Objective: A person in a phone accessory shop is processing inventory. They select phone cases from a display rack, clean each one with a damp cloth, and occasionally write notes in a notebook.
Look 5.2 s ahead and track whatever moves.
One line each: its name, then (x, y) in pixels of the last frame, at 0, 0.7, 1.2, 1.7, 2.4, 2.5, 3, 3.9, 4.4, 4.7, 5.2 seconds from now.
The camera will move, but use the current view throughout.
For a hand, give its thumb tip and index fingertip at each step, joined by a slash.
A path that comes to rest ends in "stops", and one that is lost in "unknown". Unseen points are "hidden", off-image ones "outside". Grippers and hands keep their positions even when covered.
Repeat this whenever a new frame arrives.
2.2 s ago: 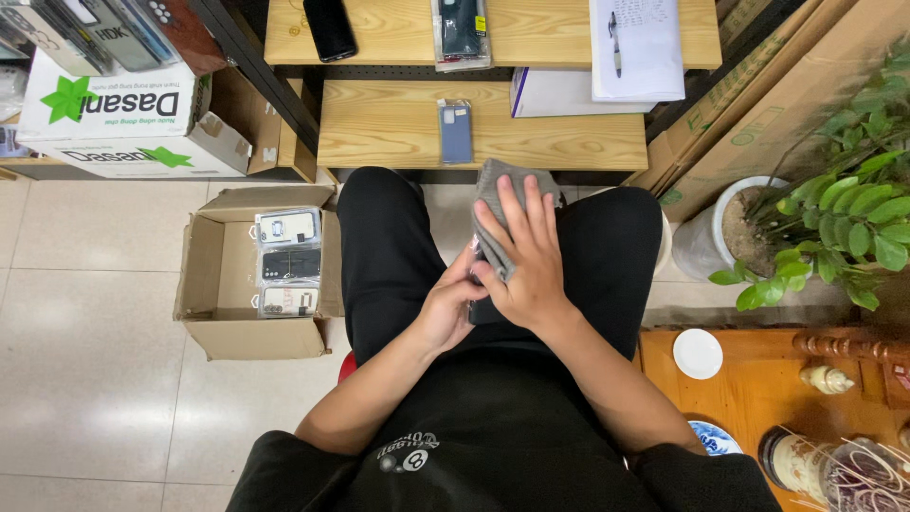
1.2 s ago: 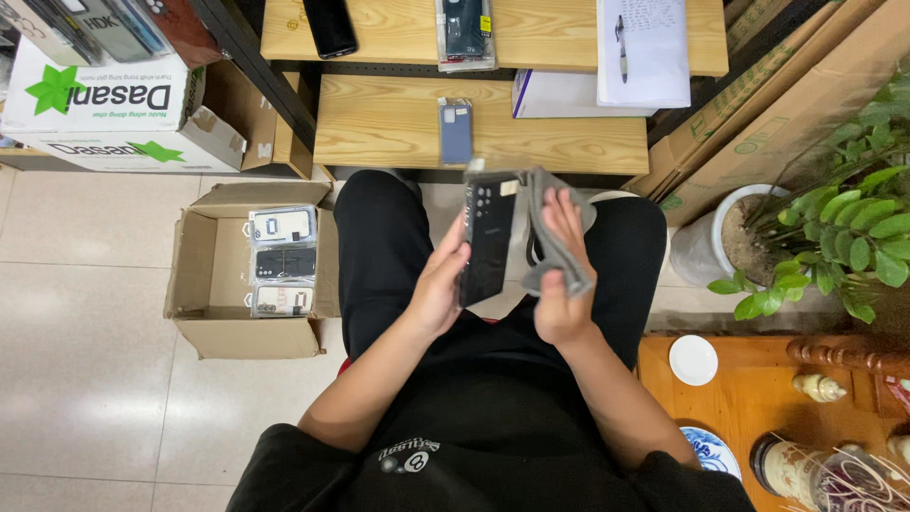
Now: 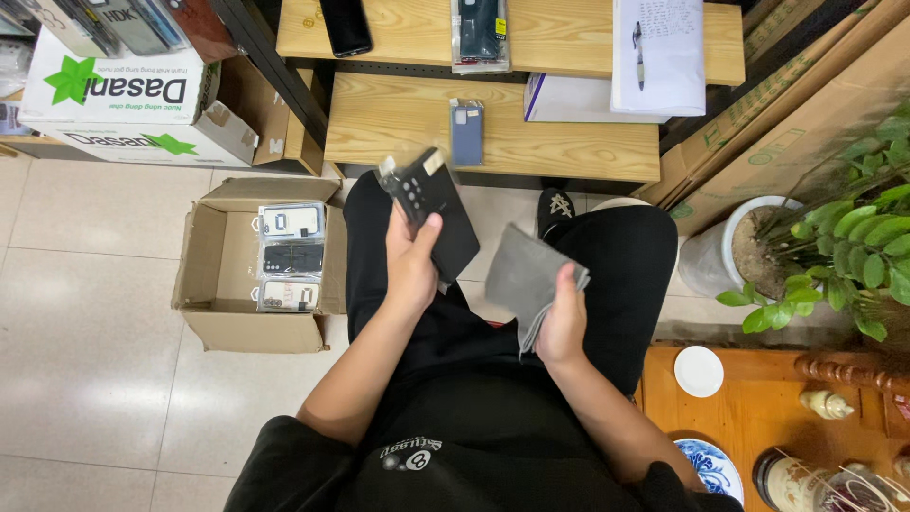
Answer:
black phone case in clear plastic sleeve: (434, 216) (459, 233) (464, 234) (465, 246) (437, 222) (453, 240) (446, 232) (481, 264) (477, 260) (456, 224) (450, 244)
gray cleaning cloth: (529, 279) (507, 274) (547, 249) (553, 247) (533, 263) (547, 254) (534, 242) (487, 243) (486, 257) (471, 289) (547, 266)
left hand: (438, 222)/(422, 188) (452, 240)/(449, 210) (484, 261)/(472, 235) (489, 258)/(488, 255) (466, 236)/(460, 222) (475, 257)/(471, 244) (466, 264)/(467, 254) (479, 291)/(493, 256) (443, 252)/(489, 255) (421, 222)/(465, 218) (429, 229)/(464, 206)
right hand: (566, 272)/(542, 258) (503, 254)/(484, 246) (560, 245)/(555, 230) (558, 239)/(551, 231) (546, 254)/(538, 241) (555, 242)/(547, 229) (523, 251)/(516, 225) (456, 289)/(458, 237) (455, 304)/(457, 254) (449, 334)/(444, 291) (561, 275)/(555, 251)

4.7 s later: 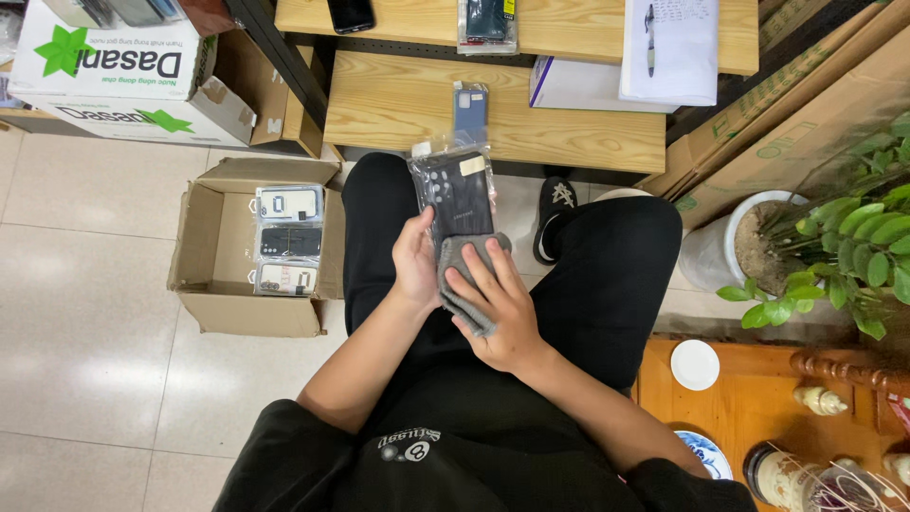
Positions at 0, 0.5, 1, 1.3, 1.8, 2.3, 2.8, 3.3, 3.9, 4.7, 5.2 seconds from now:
black phone case in clear plastic sleeve: (461, 210) (454, 231) (458, 273) (454, 241) (431, 220) (447, 219) (491, 291) (438, 208) (481, 293) (479, 288) (473, 290)
gray cleaning cloth: (473, 277) (551, 257) (477, 256) (472, 280) (492, 321) (466, 299) (507, 263) (463, 306) (510, 247) (510, 245) (562, 234)
left hand: (424, 207)/(470, 205) (432, 215)/(469, 193) (454, 235)/(479, 236) (439, 207)/(453, 189) (410, 175)/(433, 186) (433, 190)/(431, 161) (489, 253)/(513, 223) (410, 186)/(443, 174) (485, 276)/(507, 230) (497, 291)/(510, 252) (489, 284)/(492, 222)
right hand: (450, 322)/(446, 279) (565, 267)/(559, 242) (459, 315)/(458, 252) (465, 335)/(448, 280) (513, 325)/(456, 309) (456, 350)/(446, 290) (511, 311)/(497, 240) (468, 366)/(443, 297) (511, 292)/(496, 222) (496, 280)/(496, 227) (587, 235)/(564, 234)

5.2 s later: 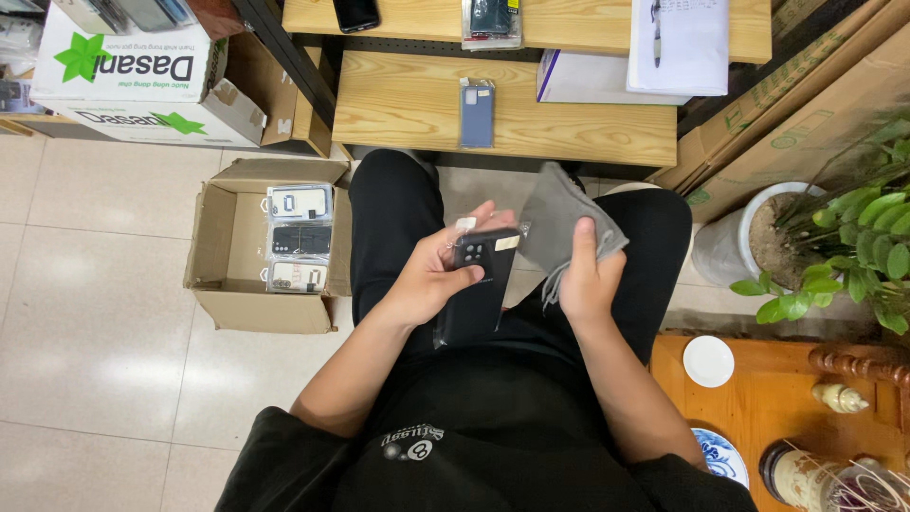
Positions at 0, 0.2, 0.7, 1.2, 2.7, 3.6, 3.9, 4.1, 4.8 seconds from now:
black phone case in clear plastic sleeve: (476, 284) (481, 292) (473, 302) (476, 286) (472, 299) (465, 279) (479, 287) (478, 293) (474, 262)
gray cleaning cloth: (566, 228) (526, 234) (522, 255) (573, 236) (499, 241) (552, 257) (500, 240) (498, 239) (553, 242)
left hand: (492, 279)/(494, 216) (499, 288)/(513, 242) (487, 296)/(499, 249) (493, 279)/(496, 211) (490, 285)/(502, 246) (470, 261)/(477, 214) (502, 272)/(507, 244) (493, 284)/(498, 252) (463, 228)/(477, 212)
right hand: (592, 229)/(569, 228) (498, 298)/(491, 242) (524, 289)/(505, 250) (553, 230)/(553, 220) (494, 279)/(480, 246) (578, 249)/(559, 245) (487, 292)/(478, 236) (481, 280)/(474, 238) (568, 250)/(552, 238)

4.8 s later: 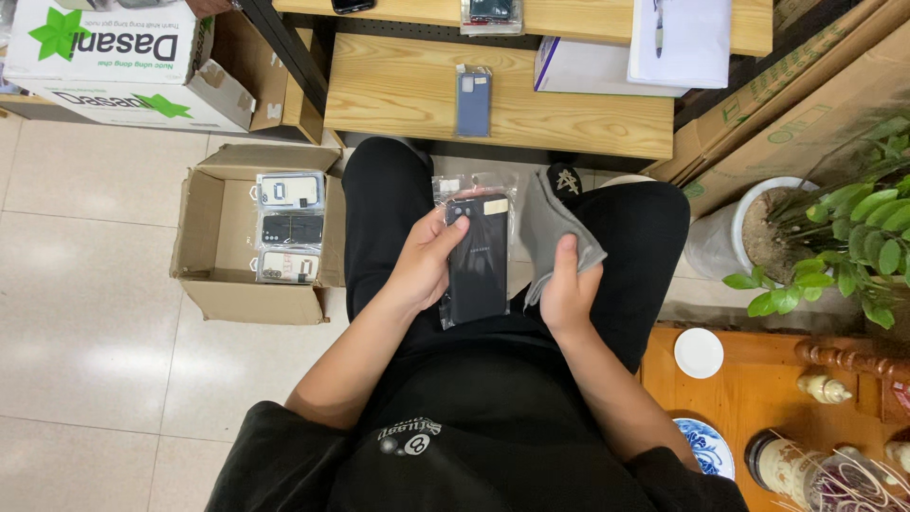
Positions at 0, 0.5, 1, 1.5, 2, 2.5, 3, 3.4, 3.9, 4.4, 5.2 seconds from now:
black phone case in clear plastic sleeve: (475, 256) (481, 242) (424, 176) (453, 199) (449, 208) (422, 185) (445, 210) (488, 216) (498, 267) (465, 192) (507, 280)
gray cleaning cloth: (555, 236) (493, 244) (490, 284) (540, 257) (544, 247) (510, 262) (491, 261) (492, 252) (530, 196) (469, 267) (550, 198)
left hand: (464, 220)/(479, 205) (452, 207)/(491, 207) (354, 139)/(414, 120) (467, 231)/(471, 245) (466, 234)/(465, 262) (441, 214)/(444, 237) (425, 201)/(468, 183) (453, 234)/(495, 220) (505, 297)/(509, 232) (416, 197)/(458, 168) (508, 311)/(505, 230)
right hand: (570, 245)/(553, 232) (452, 301)/(450, 248) (497, 301)/(475, 269) (548, 266)/(535, 251) (544, 253)/(524, 240) (544, 261)/(534, 256) (469, 288)/(472, 265) (443, 323)/(437, 261) (542, 221)/(531, 168) (431, 338)/(420, 281) (583, 202)/(559, 157)

